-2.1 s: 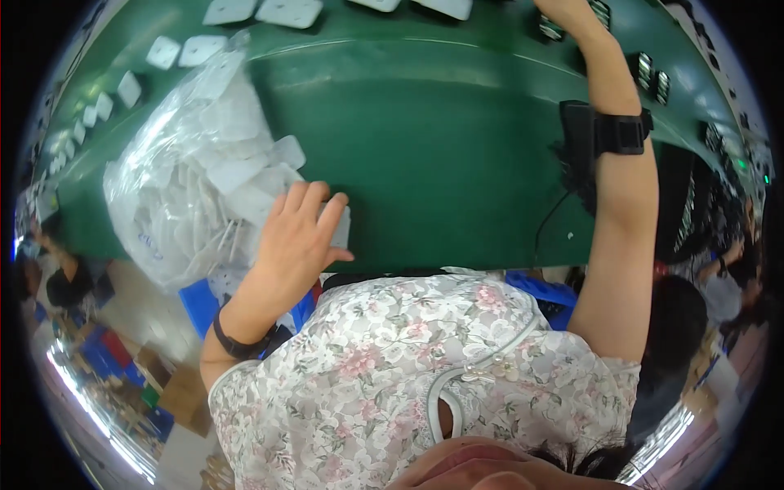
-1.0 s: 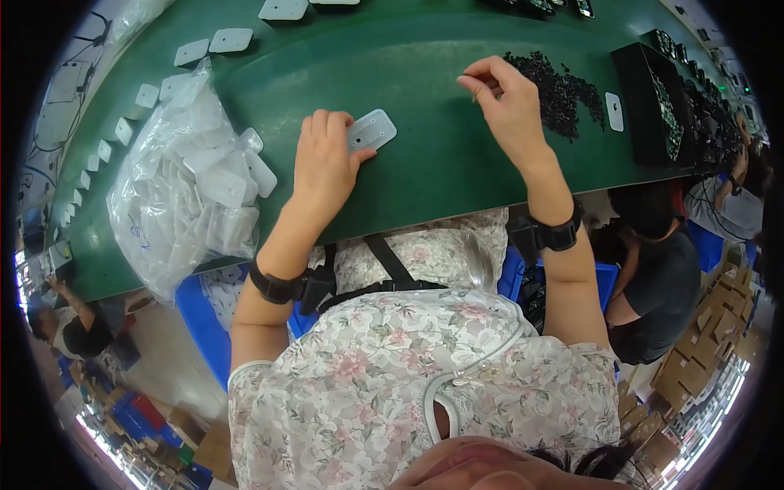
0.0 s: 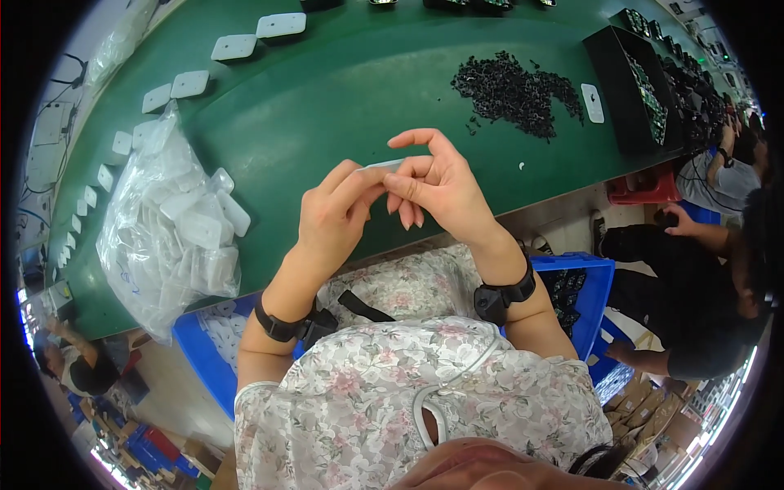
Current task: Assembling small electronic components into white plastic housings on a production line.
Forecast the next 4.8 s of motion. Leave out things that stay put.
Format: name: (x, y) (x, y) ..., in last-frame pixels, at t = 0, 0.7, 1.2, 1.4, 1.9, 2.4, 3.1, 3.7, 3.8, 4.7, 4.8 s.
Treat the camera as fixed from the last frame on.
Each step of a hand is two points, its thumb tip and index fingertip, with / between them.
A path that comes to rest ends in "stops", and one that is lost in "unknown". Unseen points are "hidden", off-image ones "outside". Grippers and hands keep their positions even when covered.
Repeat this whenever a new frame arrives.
white plastic cover: (385, 168) (351, 150) (368, 156) (368, 169) (378, 190) (375, 170) (360, 161) (368, 176) (375, 185) (344, 183) (350, 185)
small black button: hidden (361, 155) (365, 168) hidden hidden hidden (359, 171) hidden hidden (345, 176) (351, 179)
left hand: (374, 182)/(384, 171) (346, 160)/(347, 138) (358, 180)/(362, 168) (359, 187)/(362, 179) (363, 197)/(371, 190) (354, 176)/(364, 172) (353, 178)/(355, 176) (358, 186)/(364, 181) (359, 190)/(364, 183) (322, 157)/(322, 149) (329, 161)/(321, 149)
right hand: (389, 173)/(391, 148) (379, 158)/(381, 150) (376, 171)/(382, 167) (372, 188)/(385, 183) (379, 194)/(392, 181) (376, 184)/(393, 166) (367, 179)/(369, 168) (374, 192)/(382, 168) (371, 197)/(385, 177) outside (314, 2)/outside

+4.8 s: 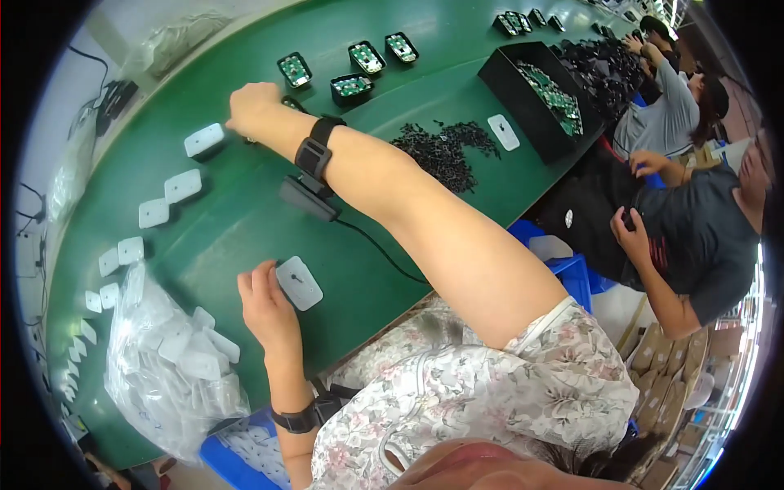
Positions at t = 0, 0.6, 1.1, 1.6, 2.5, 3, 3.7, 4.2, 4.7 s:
white plastic cover: (298, 283) (286, 265) (283, 283) (281, 281) (287, 279) (291, 276) (292, 276) (286, 280) (279, 277)
black housing with circuit board: (251, 132) (319, 209) (282, 266) (299, 224) (309, 213) (309, 213) (309, 213) (301, 233) (283, 289)
left hand: (274, 269)/(266, 260) (280, 279)/(269, 245) (258, 292)/(258, 259) (267, 298)/(254, 264) (284, 292)/(265, 264) (288, 292)/(270, 265) (288, 292)/(270, 264) (281, 293)/(264, 265) (271, 312)/(270, 280)
right hand: (224, 128)/(243, 109) (331, 217)/(316, 196) (301, 268)/(275, 257) (318, 233)/(295, 215) (302, 269)/(294, 268) (306, 264)/(297, 262) (313, 268)/(301, 264) (322, 239)/(294, 220) (307, 287)/(280, 277)

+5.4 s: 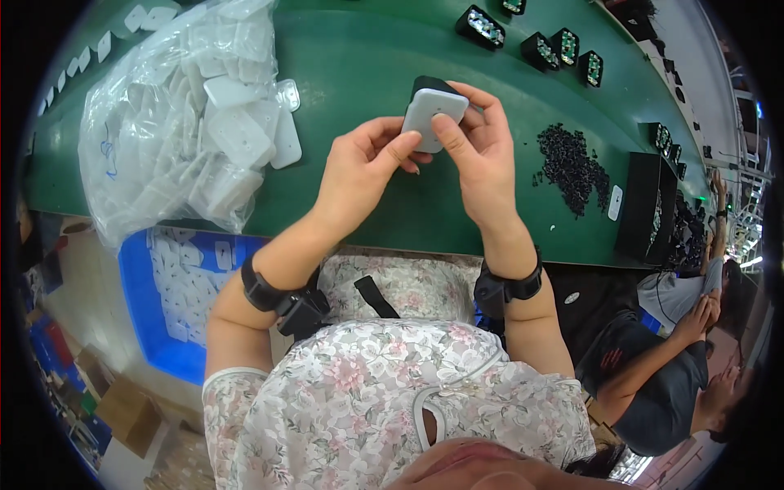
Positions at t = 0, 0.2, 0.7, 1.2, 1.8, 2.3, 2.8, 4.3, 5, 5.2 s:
white plastic cover: (434, 120) (439, 76) outside outside stops
black housing with circuit board: (431, 88) (436, 46) (467, 1) outside stops
white plastic cover: hidden hidden hidden hidden hidden hidden hidden (457, 114) (490, 114) (502, 116)
black housing with circuit board: (480, 27) (480, 27) (480, 27) (480, 27) (480, 27) (482, 20) (515, 78) (514, 137) (518, 149) (564, 141)
white plastic cover: hidden hidden hidden hidden hidden hidden hidden (365, 90) (343, 106) (343, 106)
left hand: (416, 133)/(418, 126) (410, 138)/(403, 108) (150, 277)/(151, 276) (197, 241)/(176, 233) (178, 213)/(167, 212) (154, 249)/(143, 233) (128, 227)/(109, 187) (385, 148)/(393, 103) (475, 145)/(475, 101) (483, 136)/(494, 108)
right hand: (438, 116)/(445, 83) (444, 71)/(452, 42) outside outside (561, 101)/(551, 93) (471, 31)/outside (496, 79)/(507, 57) (513, 158)/(527, 130) (515, 164)/(527, 137) (552, 153)/(569, 131)

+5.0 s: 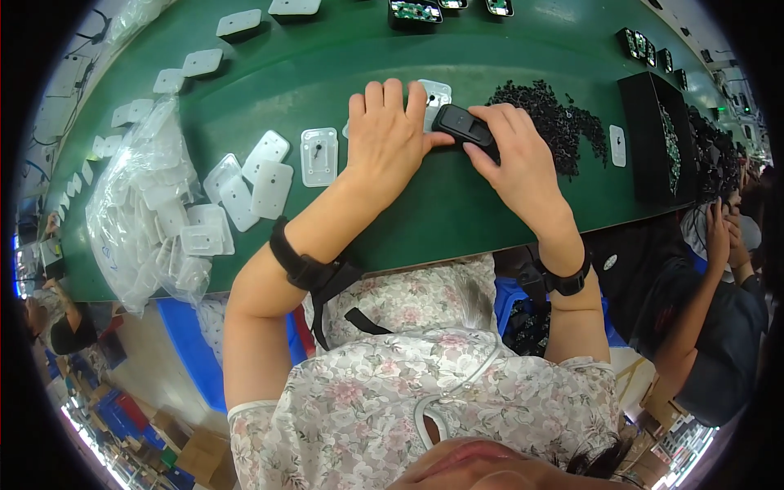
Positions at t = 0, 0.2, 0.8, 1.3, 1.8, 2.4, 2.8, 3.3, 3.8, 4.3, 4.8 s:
white plastic cover: (431, 100) (442, 98) hidden hidden (440, 82) (535, 6) (524, 8) outside stops
black housing with circuit board: (464, 127) (504, 97) (449, 116) (442, 124) (430, 64) outside (516, 15) (505, 6) stops
white plastic cover: (318, 157) (318, 157) (318, 157) (318, 157) (318, 157) (318, 157) (316, 162) (324, 158) (388, 199) (388, 189) (387, 179)
black housing with circuit board: (415, 13) (415, 13) (415, 13) (415, 13) (415, 13) (415, 13) (415, 13) (368, 22) (462, 130) (369, 207) (370, 204)
left hand: (436, 137)/(412, 94) (437, 126)/(433, 93) (387, 123)/(438, 97) (404, 146)/(432, 109) (421, 98)/(416, 71) (339, 129)/(336, 110) (346, 175)/(327, 146) (345, 184)/(329, 141) (387, 219)/(397, 177) (342, 215)/(367, 178) (346, 238)/(368, 198)
right hand: (479, 143)/(479, 109) (509, 116)/(517, 83) (464, 128)/(456, 96) (461, 137)/(444, 106) (457, 71)/(454, 45) (536, 4)/outside (523, 6)/(521, 0) (382, 39)/(377, 1) (490, 131)/(489, 89) (421, 209)/(394, 184) (416, 216)/(383, 194)

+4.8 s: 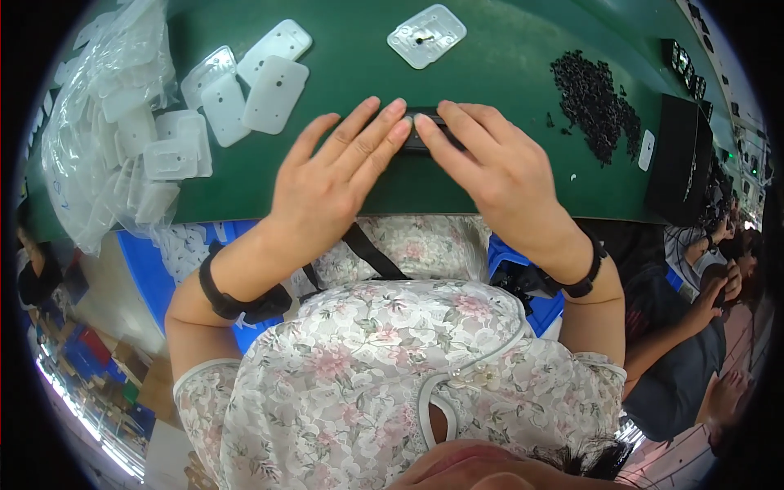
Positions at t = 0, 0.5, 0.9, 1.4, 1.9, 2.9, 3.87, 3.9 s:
white plastic cover: (454, 104) (459, 92) outside outside outside hidden hidden hidden
black housing with circuit board: (424, 130) (439, 63) outside outside outside hidden hidden hidden
white plastic cover: (426, 36) (426, 36) (426, 36) (426, 36) (426, 36) (446, 71) hidden hidden
black housing with circuit board: hidden hidden hidden hidden hidden (477, 59) (462, 76) (461, 75)
white plastic cover: (274, 94) (274, 94) (286, 95) (302, 95) (274, 93) stops
left hand: (360, 163)/(401, 120) (416, 116)/(403, 79) (383, 56)/(351, 6) (321, 132)/(302, 84) (428, 101)/(429, 52) (413, 59)/(446, 21) (381, 89)/(446, 57) (383, 91)/(446, 59)
right hand: (457, 154)/(426, 120) (467, 98)/(475, 42) outside outside unknown

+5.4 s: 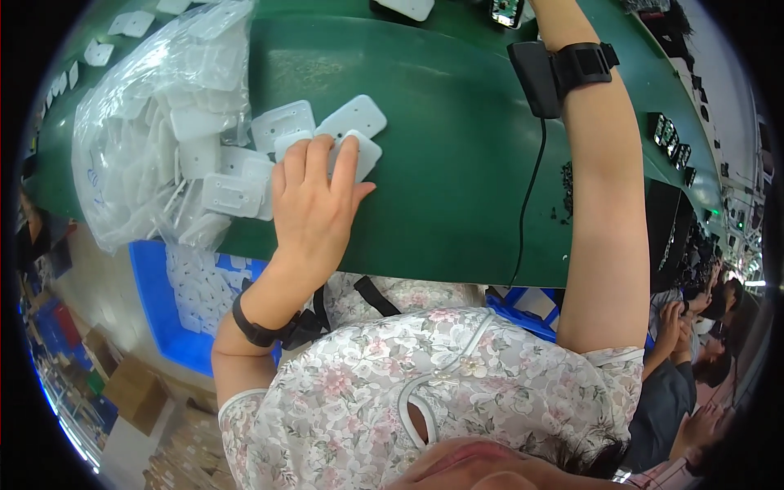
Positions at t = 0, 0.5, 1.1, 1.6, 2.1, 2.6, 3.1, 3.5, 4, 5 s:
white plastic cover: (355, 157) (438, 158) (415, 167) (390, 164) (444, 170) (456, 160) (469, 148) (459, 29) (454, 7) (443, 0)
black housing with circuit board: hidden (499, 13) (511, 81) (523, 103) (482, 159) (448, 171) (472, 125) (444, 13) (435, 6) (429, 7)
white plastic cover: (352, 120) (352, 120) (352, 120) (352, 120) (352, 120) (352, 120) (352, 120) (352, 120) (352, 120) (422, 162)
black housing with circuit board: hidden hidden hidden hidden hidden hidden hidden hidden (510, 21) (508, 64)
left hand: (361, 188)/(354, 139) (424, 173)/(448, 116) (389, 184)/(393, 142) (376, 150)/(426, 145) (416, 166)/(437, 139) (389, 167)/(438, 152) (443, 149)/(448, 122) (411, 131)/(400, 79) (328, 164)/(327, 135) (415, 183)/(424, 135)
right hand: outside outside (512, 90)/(526, 64) (531, 105)/(535, 83) (487, 175)/(498, 148) (449, 191)/(456, 165) (492, 147)/(494, 107) (470, 17)/outside (452, 4)/outside (511, 57)/(523, 33)

